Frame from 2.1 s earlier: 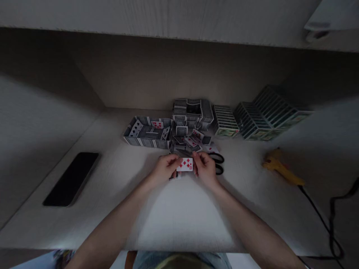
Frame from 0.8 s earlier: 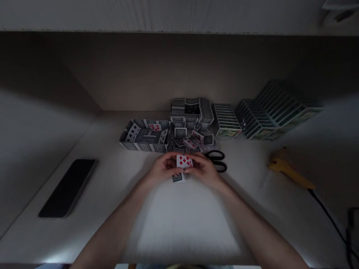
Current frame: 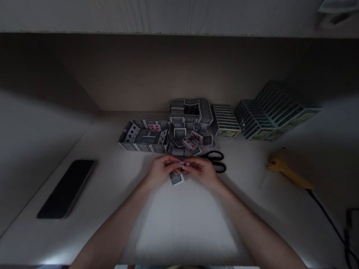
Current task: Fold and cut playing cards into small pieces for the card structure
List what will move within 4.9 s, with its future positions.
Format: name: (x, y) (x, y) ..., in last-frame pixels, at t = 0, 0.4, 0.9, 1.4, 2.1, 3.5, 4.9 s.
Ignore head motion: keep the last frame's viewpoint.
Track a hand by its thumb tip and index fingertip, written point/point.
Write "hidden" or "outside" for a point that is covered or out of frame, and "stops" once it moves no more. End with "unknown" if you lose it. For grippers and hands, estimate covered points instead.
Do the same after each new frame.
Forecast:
left hand: (182, 164)/(180, 163) (183, 165)/(181, 162) (182, 164)/(180, 163) (182, 165)/(180, 163) (182, 164)/(181, 164) (184, 163)/(187, 166) (182, 159)/(183, 158)
right hand: (184, 168)/(182, 162) (184, 166)/(184, 162) (185, 165)/(185, 163) (185, 167)/(186, 167) (183, 170)/(182, 166) (184, 165)/(181, 176) (187, 161)/(186, 158)

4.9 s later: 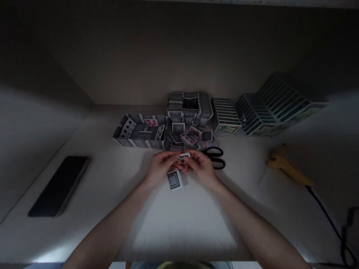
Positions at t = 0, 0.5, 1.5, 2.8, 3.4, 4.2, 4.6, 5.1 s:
ten of diamonds card piece: (184, 157) (181, 159) (185, 158) (182, 166) (180, 166) (180, 167) (179, 165) (178, 162)
left hand: (180, 156)/(181, 154) (185, 165)/(183, 158) (181, 159)/(182, 157) (185, 169)/(183, 158) (184, 169)/(185, 163) (185, 174)/(186, 165) (181, 170)/(181, 163) (180, 160)/(178, 158)
right hand: (185, 158)/(184, 154) (188, 155)/(188, 157) (184, 162)/(183, 156) (185, 160)/(185, 159) (184, 169)/(183, 164) (179, 175)/(186, 170) (179, 173)/(183, 167) (181, 168)/(179, 160)

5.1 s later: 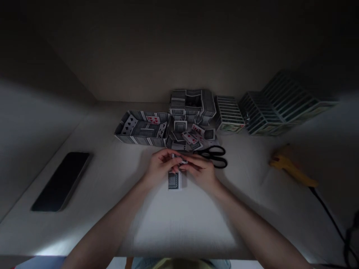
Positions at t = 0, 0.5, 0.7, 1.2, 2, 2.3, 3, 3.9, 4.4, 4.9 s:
right hand: (183, 166)/(181, 158) (184, 166)/(182, 163) (187, 162)/(186, 165) (186, 164)/(184, 163) (186, 162)/(187, 163) (186, 160)/(187, 161) (182, 163)/(185, 163) (186, 157)/(186, 155) (186, 158)/(186, 158) (182, 163)/(183, 162)

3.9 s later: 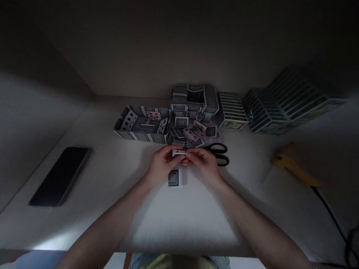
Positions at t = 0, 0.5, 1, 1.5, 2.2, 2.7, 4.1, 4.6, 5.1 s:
ten of diamonds card piece: (179, 153) (179, 155) (182, 157) (181, 159) (183, 157) (184, 157) stops
left hand: (183, 157)/(182, 149) (182, 156)/(182, 153) (179, 154)/(180, 156) (180, 155)/(181, 155) (181, 154)/(181, 151) (180, 152)/(180, 152) (181, 154)/(178, 158) stops
right hand: (187, 154)/(187, 152) (187, 155)/(187, 155) (183, 161)/(183, 159) (183, 164)/(180, 157) (185, 165)/(182, 157) (184, 163)/(183, 157) (181, 162)/(183, 166) (183, 164)/(182, 159) (182, 163)/(183, 163)

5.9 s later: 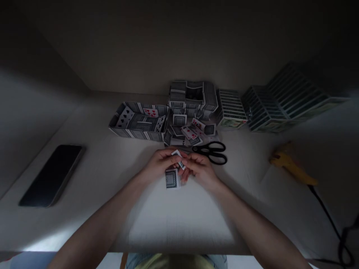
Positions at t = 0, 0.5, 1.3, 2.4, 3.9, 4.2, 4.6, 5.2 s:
left hand: (182, 158)/(184, 157) (180, 152)/(183, 155) (182, 153)/(183, 156) (183, 160)/(184, 156) (185, 158)/(178, 168) (185, 156)/(183, 168) (188, 162)/(180, 168) (187, 162)/(179, 169)
right hand: (183, 160)/(183, 165) (176, 163)/(175, 165) (181, 157)/(182, 159) (184, 156)/(186, 163) (185, 156)/(188, 163) (186, 155)/(189, 163) (185, 158)/(189, 166) (184, 158)/(187, 166)

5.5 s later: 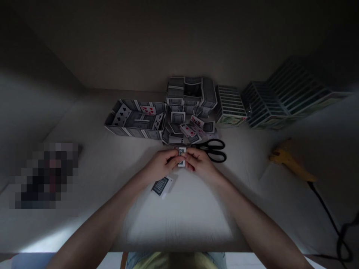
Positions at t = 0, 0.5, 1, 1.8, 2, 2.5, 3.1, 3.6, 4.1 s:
ten of diamonds card piece: (182, 157) (180, 159) (179, 158) (180, 158) (180, 158) (179, 163) (177, 161) (176, 164) (178, 160)
left hand: (183, 159)/(178, 166) (180, 155)/(185, 152) (180, 155)/(184, 153) (181, 155)/(185, 156) (181, 154)/(185, 155) (183, 154)/(184, 156) (178, 152)/(179, 158) (179, 152)/(176, 161) unknown
right hand: (182, 153)/(186, 163) (180, 156)/(186, 167) (174, 165)/(176, 165) (177, 159)/(177, 167) (177, 159)/(179, 168) (176, 161)/(181, 166) (178, 157)/(181, 171) (180, 157)/(182, 171) (181, 155)/(184, 167)

